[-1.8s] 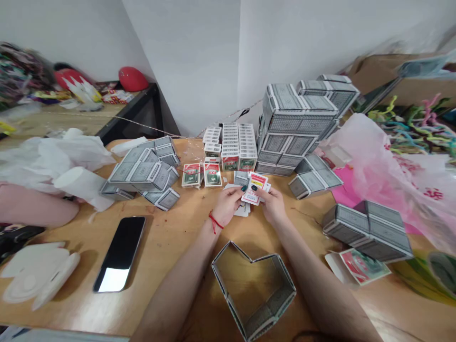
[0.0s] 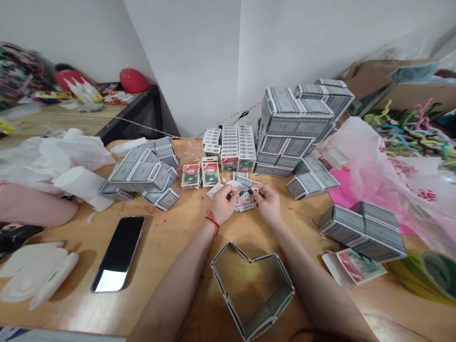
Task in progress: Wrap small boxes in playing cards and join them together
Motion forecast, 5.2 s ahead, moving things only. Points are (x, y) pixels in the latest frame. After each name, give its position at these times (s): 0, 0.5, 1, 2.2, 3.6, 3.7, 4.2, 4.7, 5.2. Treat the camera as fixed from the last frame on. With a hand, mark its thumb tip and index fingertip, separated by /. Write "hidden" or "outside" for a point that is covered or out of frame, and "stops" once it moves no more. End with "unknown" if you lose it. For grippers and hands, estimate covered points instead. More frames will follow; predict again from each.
right hand: (251, 192)/(251, 190) (247, 196)/(247, 199) (245, 201)/(242, 202) (248, 196)/(245, 198) (260, 194)/(254, 191) (259, 192)/(253, 191) (245, 196)/(244, 200) (244, 198)/(251, 207) (245, 206)/(240, 208)

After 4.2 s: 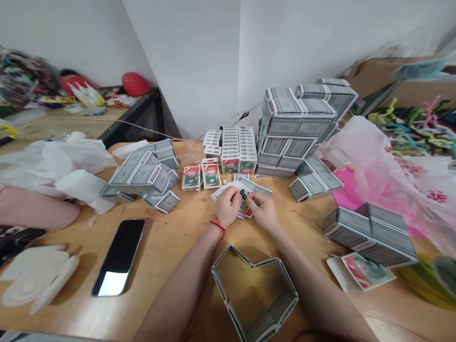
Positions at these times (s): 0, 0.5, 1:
right hand: (246, 198)/(246, 202) (246, 200)/(253, 210) (246, 208)/(241, 210)

